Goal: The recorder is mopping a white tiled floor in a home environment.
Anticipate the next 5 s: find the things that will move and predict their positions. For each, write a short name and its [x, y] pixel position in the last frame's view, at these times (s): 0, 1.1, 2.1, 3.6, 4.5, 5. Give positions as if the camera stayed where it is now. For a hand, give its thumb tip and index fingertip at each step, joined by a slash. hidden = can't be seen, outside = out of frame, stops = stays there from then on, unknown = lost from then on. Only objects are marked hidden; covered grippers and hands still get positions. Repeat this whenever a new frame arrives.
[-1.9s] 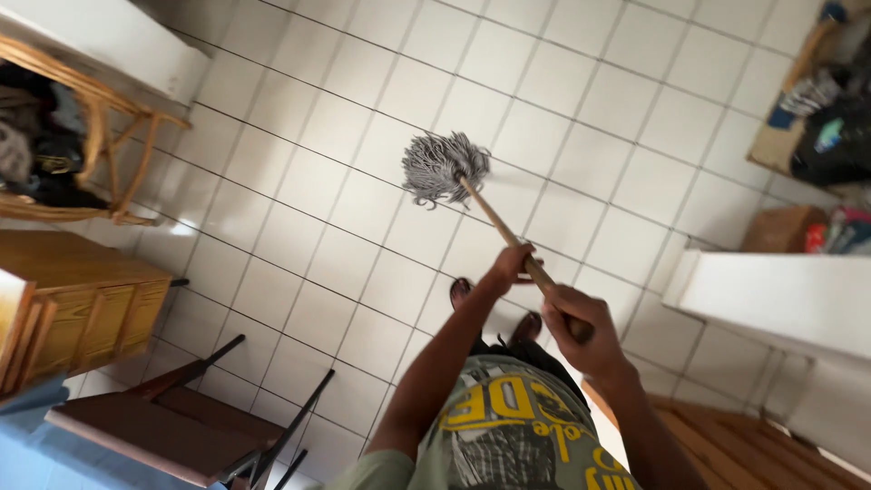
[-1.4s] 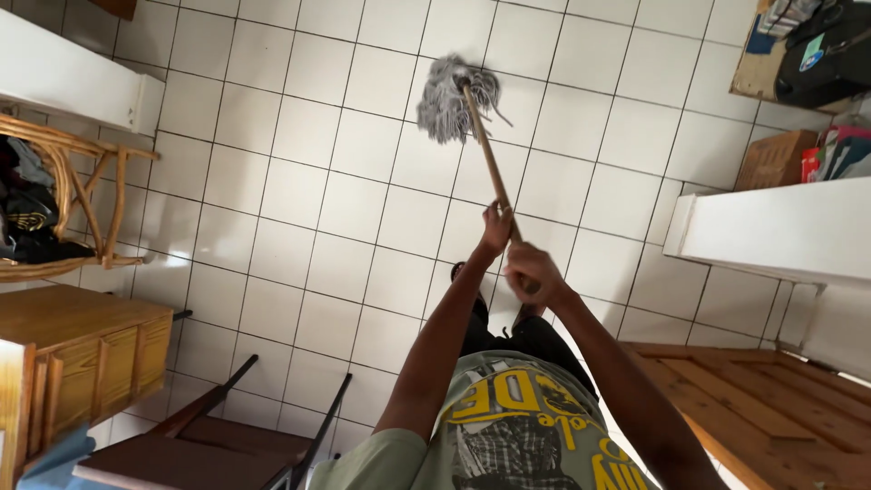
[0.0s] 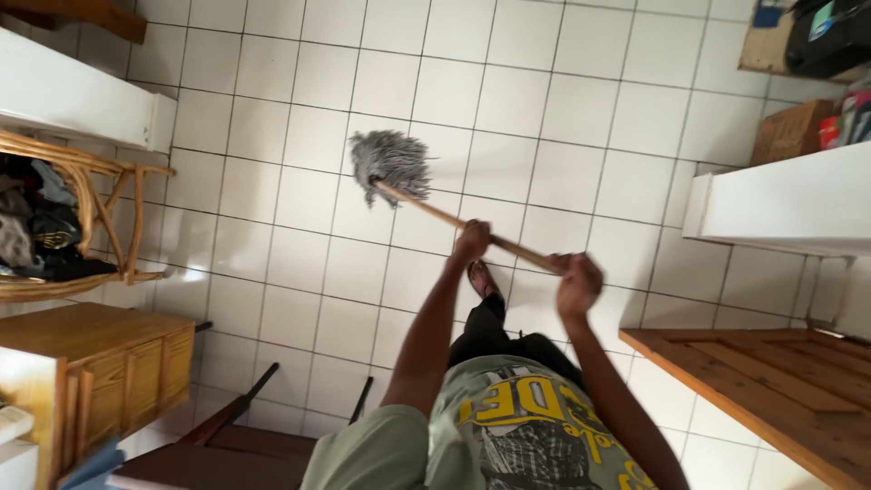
grey string mop with wooden handle: [448, 218] [499, 373] [529, 253] [528, 295] [494, 298] [570, 319]
left hand: [488, 235]/[486, 234] [529, 359]/[524, 364] [537, 291]/[528, 277] [579, 324]/[558, 333] [537, 305]/[530, 305] [575, 331]/[578, 324]
right hand: [578, 257]/[573, 279] outside [532, 363]/[535, 375] [706, 416]/[687, 423] [631, 381]/[616, 400] [608, 465]/[604, 467]

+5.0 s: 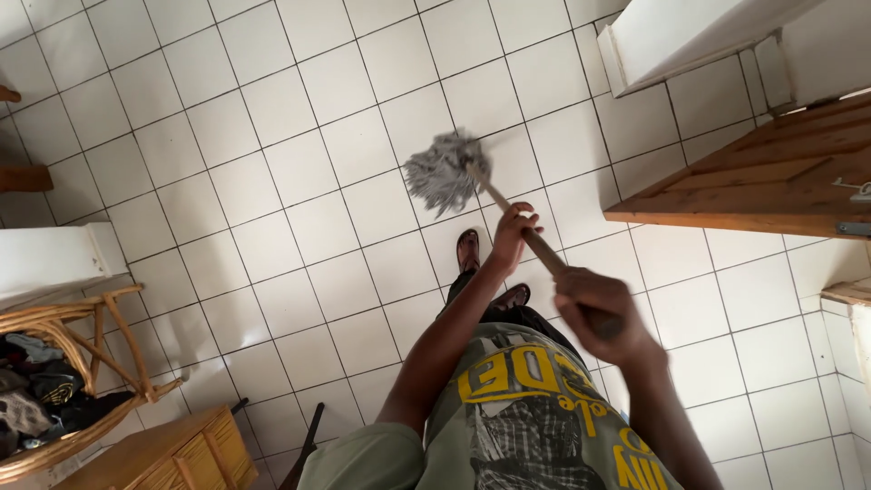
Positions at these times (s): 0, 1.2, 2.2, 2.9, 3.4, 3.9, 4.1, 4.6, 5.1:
grey string mop with wooden handle: [501, 201] [554, 250] [515, 266] [461, 289] [544, 276] [606, 168] [599, 135] [620, 123] [662, 208]
left hand: [532, 218]/[532, 210] [571, 256]/[577, 257] [551, 265]/[551, 258] [497, 267]/[492, 266] [575, 275]/[570, 268] [603, 213]/[605, 200] [596, 181]/[599, 169] [622, 187]/[627, 182] [655, 229]/[658, 230]
right hand: [557, 295]/[560, 301] [623, 370]/[617, 382] [709, 318]/[691, 334] [587, 309]/[587, 333] [690, 350]/[673, 357] [670, 291]/[671, 296] [646, 243]/[650, 251] [640, 224]/[647, 229] [749, 326]/[744, 328]

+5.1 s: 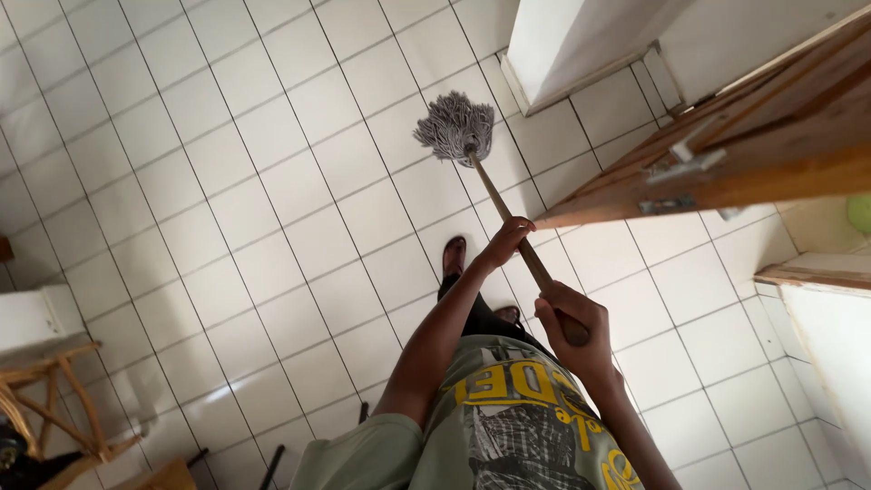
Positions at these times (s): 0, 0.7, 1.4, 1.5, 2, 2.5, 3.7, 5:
grey string mop with wooden handle: [501, 207] [509, 268] [355, 341] [337, 357] [340, 368] [375, 311] [496, 355] [480, 238]
left hand: [526, 228]/[533, 230] [568, 273]/[562, 279] [398, 321]/[400, 322] [382, 336]/[384, 335] [397, 332]/[404, 331] [431, 317]/[429, 304] [542, 330]/[543, 337] [506, 262]/[504, 246]
right hand: [539, 302]/[539, 304] [708, 318]/[692, 336] [446, 321]/[444, 333] [415, 343]/[416, 360] [402, 370]/[407, 390] [392, 446]/[397, 456] [657, 404]/[668, 441] [534, 369]/[545, 381]

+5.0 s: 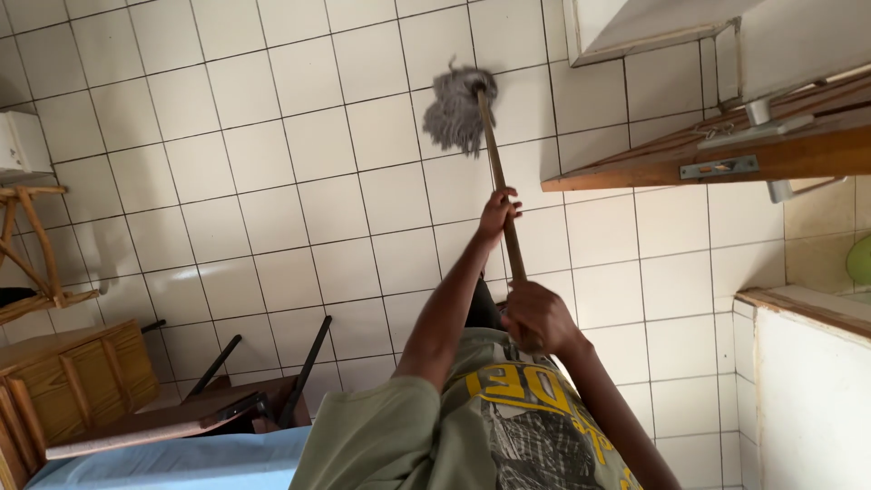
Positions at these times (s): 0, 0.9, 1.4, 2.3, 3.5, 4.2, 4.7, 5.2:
grey string mop with wooden handle: [497, 171] [549, 240] [488, 268] [476, 284] [533, 180] [569, 213] [532, 222] [401, 221]
left hand: [513, 209]/[516, 192] [593, 249]/[587, 256] [531, 262]/[529, 262] [516, 274]/[514, 267] [547, 226]/[552, 213] [597, 222]/[587, 242] [586, 239]/[585, 235] [449, 224]/[447, 221]
right hand: [518, 314]/[527, 328] [767, 341]/[753, 359] [687, 280]/[686, 299] [599, 353]/[590, 358] [544, 311]/[547, 320] [670, 336]/[646, 345] [826, 308]/[797, 308] [537, 239]/[529, 250]

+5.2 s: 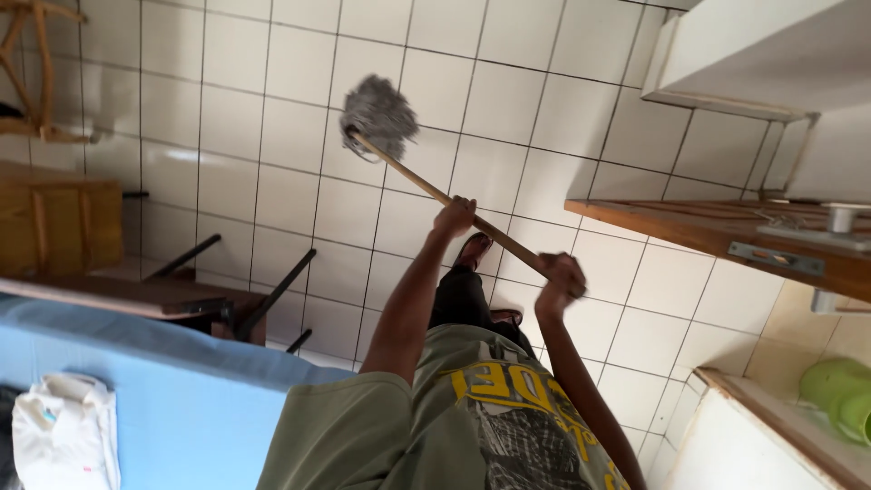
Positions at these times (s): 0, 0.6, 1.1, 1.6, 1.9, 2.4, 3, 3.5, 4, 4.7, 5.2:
grey string mop with wooden handle: [433, 191] [451, 240] [538, 297] [504, 305] [440, 297] [352, 301] [382, 302] [368, 271] [425, 290] [430, 309] [366, 350]
left hand: [475, 210]/[473, 206] [500, 233]/[496, 228] [573, 273]/[571, 270] [564, 282]/[562, 298] [495, 282]/[496, 288] [405, 270]/[408, 267] [446, 279]/[442, 268] [434, 263]/[433, 257] [480, 258]/[485, 255] [482, 285]/[486, 288] [417, 310]/[415, 308]
right hand: [564, 260]/[551, 267] [565, 335]/[564, 334] [723, 408]/[718, 418] [772, 345]/[758, 354] [639, 343]/[630, 351] [443, 325]/[447, 336] [456, 411]/[455, 410] [424, 368]/[433, 370] [514, 426]/[509, 427] [625, 316]/[624, 328] [443, 349]/[456, 367]

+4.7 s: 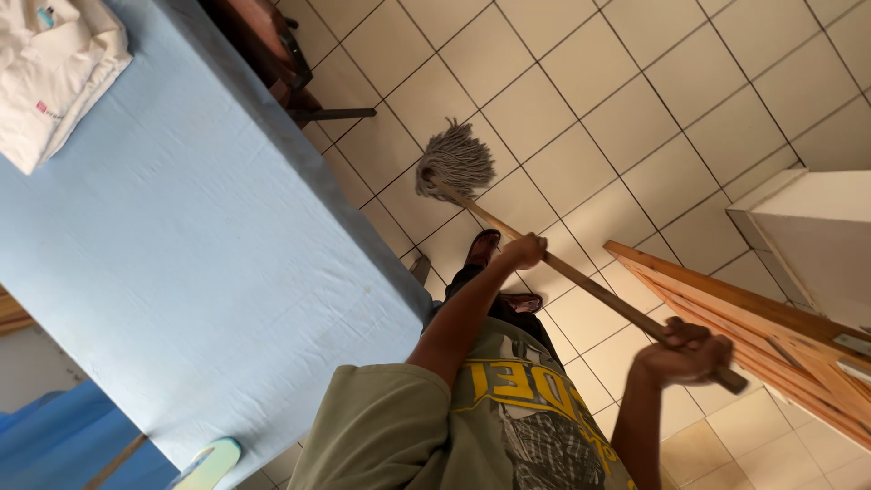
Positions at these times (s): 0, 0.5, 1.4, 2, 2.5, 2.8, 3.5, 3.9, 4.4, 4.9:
grey string mop with wooden handle: [501, 227] [418, 219] [557, 266] [620, 317] [567, 330] [494, 318] [493, 351] [537, 353] [567, 367] [566, 414]
left hand: [547, 244]/[541, 251] [458, 227]/[455, 225] [564, 265]/[568, 256] [640, 303]/[638, 316] [620, 341]/[614, 347] [535, 331]/[529, 326] [537, 334]/[537, 333] [541, 352]/[549, 338] [568, 378]/[568, 381] [597, 419]/[594, 419]
right hand: [721, 338]/[708, 347] [552, 255]/[547, 278] [589, 435]/[605, 444] [766, 468]/[745, 480] [824, 475]/[802, 483] [663, 436]/[653, 433] [625, 485]/outside outside [545, 479]/[541, 486] outside

